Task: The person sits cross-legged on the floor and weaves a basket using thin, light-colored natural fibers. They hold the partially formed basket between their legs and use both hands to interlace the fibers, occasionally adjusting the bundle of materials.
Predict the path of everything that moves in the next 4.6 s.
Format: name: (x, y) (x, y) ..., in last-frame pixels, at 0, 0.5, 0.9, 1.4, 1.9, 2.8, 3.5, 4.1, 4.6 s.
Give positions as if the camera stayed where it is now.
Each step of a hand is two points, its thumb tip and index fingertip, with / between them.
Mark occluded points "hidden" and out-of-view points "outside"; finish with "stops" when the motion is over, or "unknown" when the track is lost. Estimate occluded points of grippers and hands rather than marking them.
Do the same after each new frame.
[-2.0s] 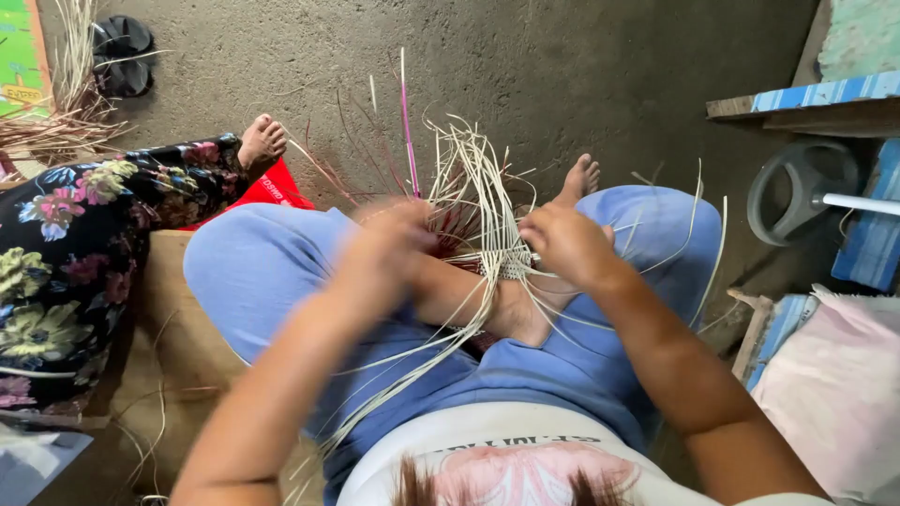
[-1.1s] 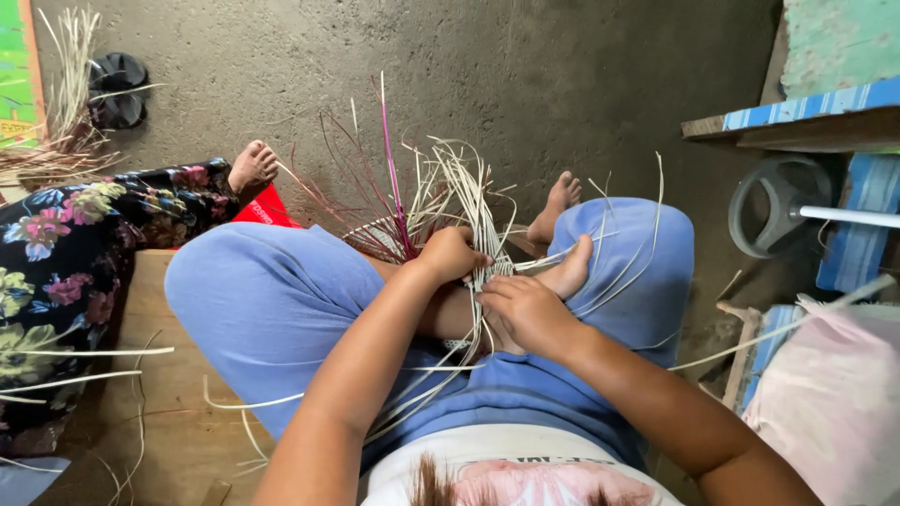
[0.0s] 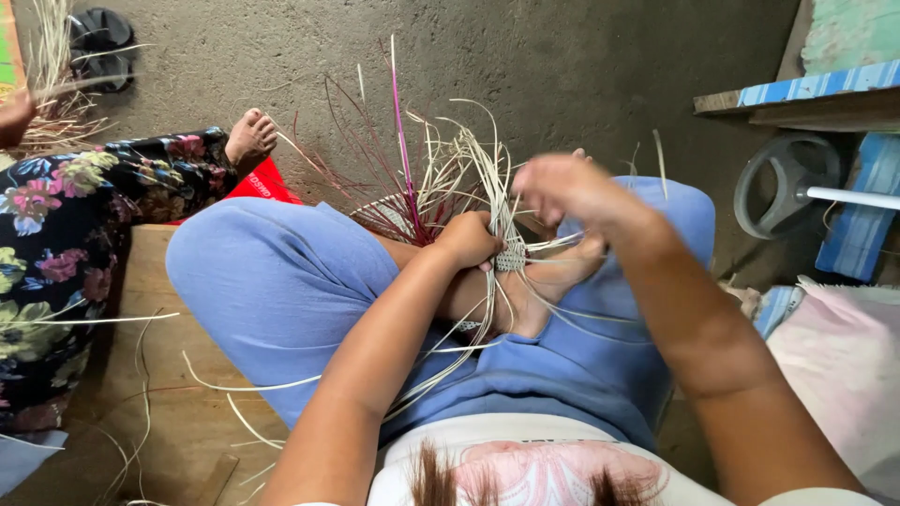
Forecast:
right hand: (522, 178)/(514, 185) (499, 219)/(502, 215) (502, 265)/(508, 259) (501, 235)/(491, 224) (497, 198)/(503, 197) (496, 224)/(503, 216) (498, 244)/(509, 231) (508, 254)/(520, 246) (518, 246)/(524, 237)

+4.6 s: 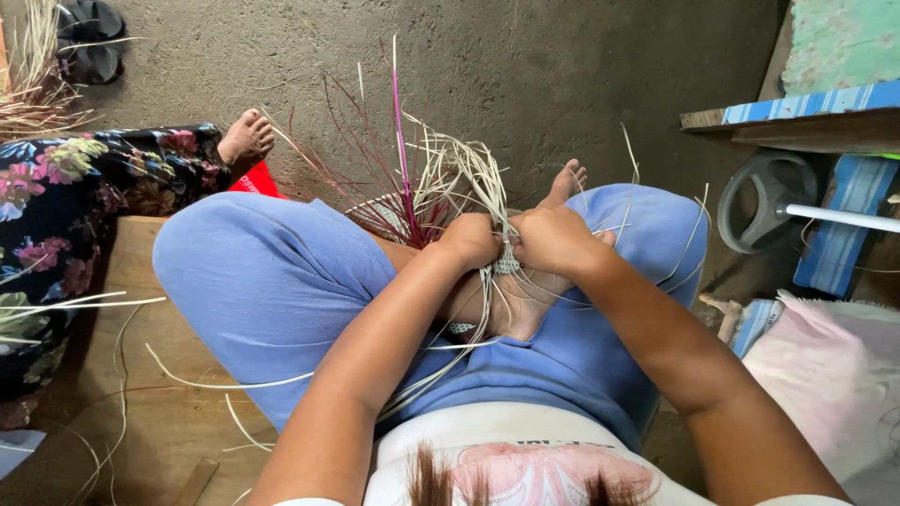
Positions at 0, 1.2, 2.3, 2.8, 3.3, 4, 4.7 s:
right hand: (518, 250)/(524, 241) (496, 271)/(506, 263) (519, 184)/(533, 169) (492, 234)/(502, 223) (509, 234)/(511, 227) (520, 243)/(526, 232) (509, 237)/(522, 240)

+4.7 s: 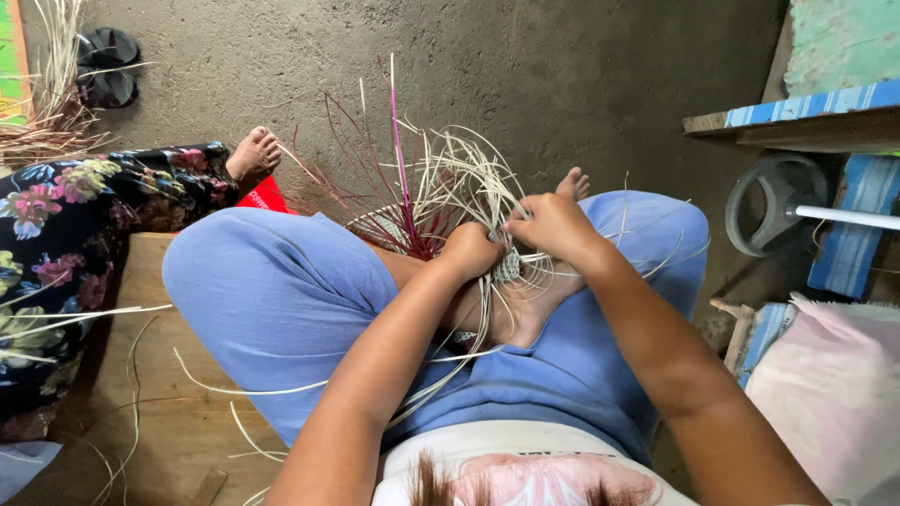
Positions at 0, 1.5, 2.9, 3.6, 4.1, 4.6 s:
partly woven piece of pale fibers: (506, 261) (503, 266) (504, 267) (491, 269) stops
left hand: (504, 245)/(491, 249) (506, 245)/(490, 251) (505, 243)/(490, 248) (507, 194)/(505, 192) (464, 82)/(470, 83) (417, 67)/(384, 38)
right hand: (506, 243)/(519, 246) (528, 162)/(523, 163) (514, 246)/(519, 242) (541, 186)/(527, 163) (504, 325)/(477, 294) (566, 169)/(566, 177)

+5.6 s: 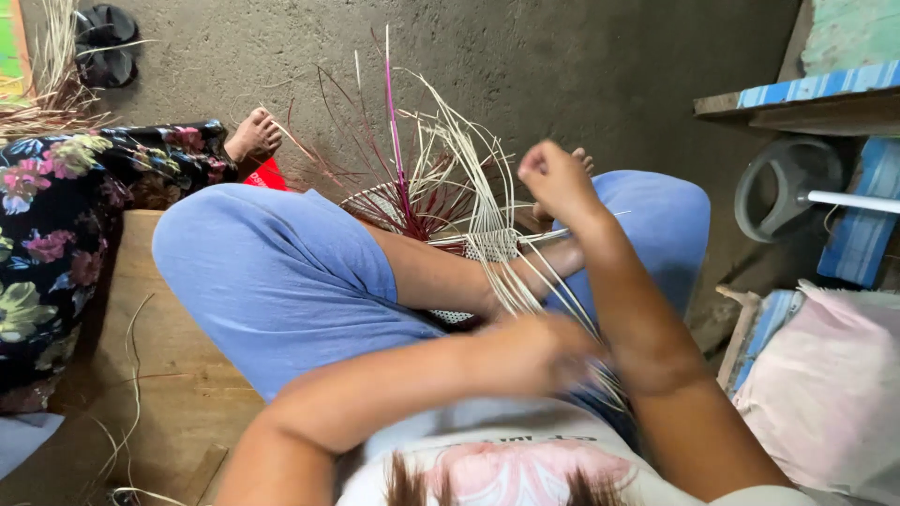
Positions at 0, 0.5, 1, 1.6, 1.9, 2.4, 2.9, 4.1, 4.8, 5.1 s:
left hand: (576, 374)/(592, 357) (502, 238)/(493, 237) (500, 228)/(488, 237) (500, 227)/(489, 227) (499, 228)/(489, 229) (500, 226)/(490, 233) (493, 167)/(481, 179) (465, 227)/(457, 232) (481, 235)/(474, 242) (481, 233)/(476, 238)
right hand: (522, 173)/(524, 169) (513, 243)/(507, 236) (512, 247)/(512, 239) (519, 193)/(521, 181) (510, 217)/(507, 204) (496, 208)/(498, 195) (508, 229)/(511, 212) (510, 234)/(504, 224) stops

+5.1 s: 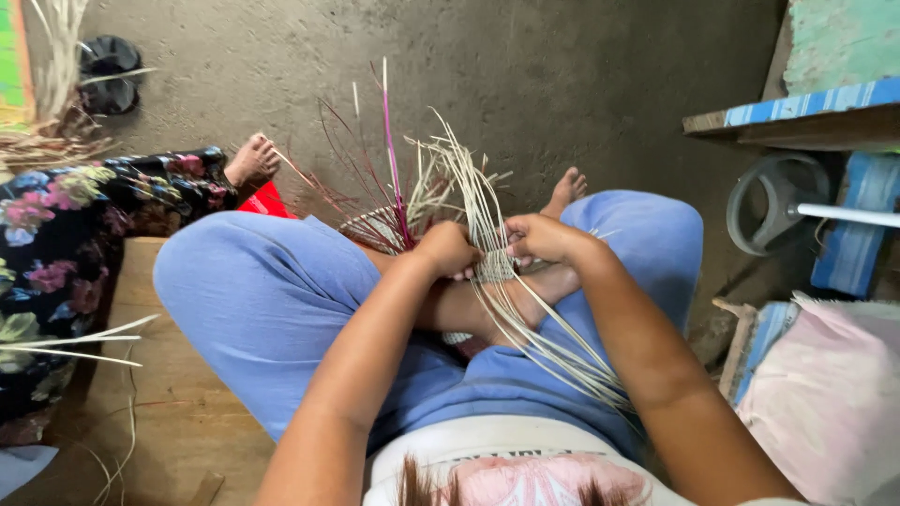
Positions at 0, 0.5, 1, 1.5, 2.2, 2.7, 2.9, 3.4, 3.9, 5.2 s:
left hand: (480, 256)/(475, 261) (482, 254)/(476, 256) (479, 256)/(469, 260) (457, 204)/(449, 190) (525, 297)/(513, 270) (455, 271)/(443, 259) (451, 269)/(439, 260) (503, 259)/(502, 255) (485, 245)/(486, 235) (495, 238)/(484, 234)
right hand: (506, 254)/(500, 244) (497, 246)/(490, 221) (471, 229)/(478, 219) (475, 120)/(486, 82) (522, 229)/(524, 207) (556, 231)/(557, 228) (550, 234)/(549, 233) (497, 234)/(497, 238) (481, 142)/(482, 136) (478, 201)/(471, 199)

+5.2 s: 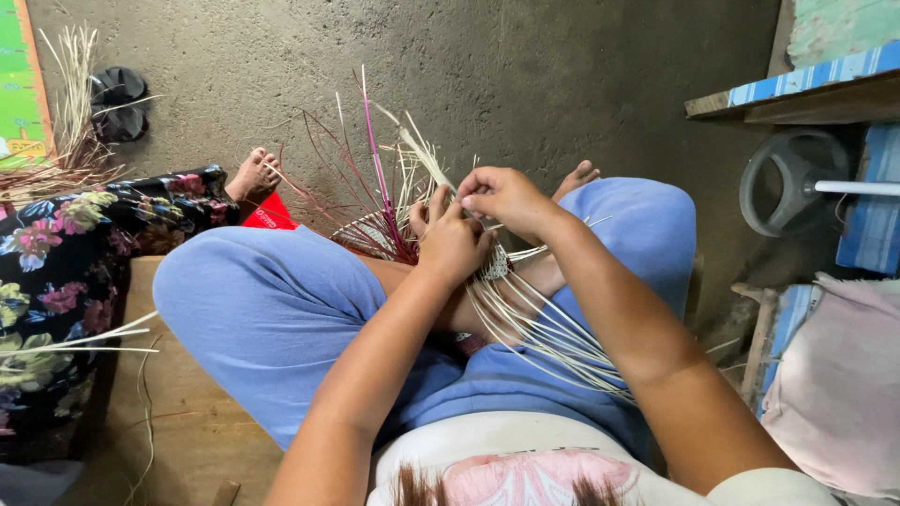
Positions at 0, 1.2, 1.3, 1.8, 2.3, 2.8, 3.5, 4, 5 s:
left hand: (491, 237)/(480, 233) (481, 233)/(467, 237) (481, 236)/(468, 238) (482, 235)/(480, 226) (497, 266)/(496, 254) (492, 256)/(490, 247) (491, 214)/(474, 212) (488, 229)/(474, 218) (486, 234)/(476, 227)
right hand: (470, 201)/(463, 199) (490, 239)/(490, 243) (486, 235)/(493, 241) (503, 194)/(515, 178) (646, 115)/(651, 114) (507, 241)/(498, 244) (499, 231)/(498, 227) (503, 233)/(502, 227) (562, 70)/(530, 66)

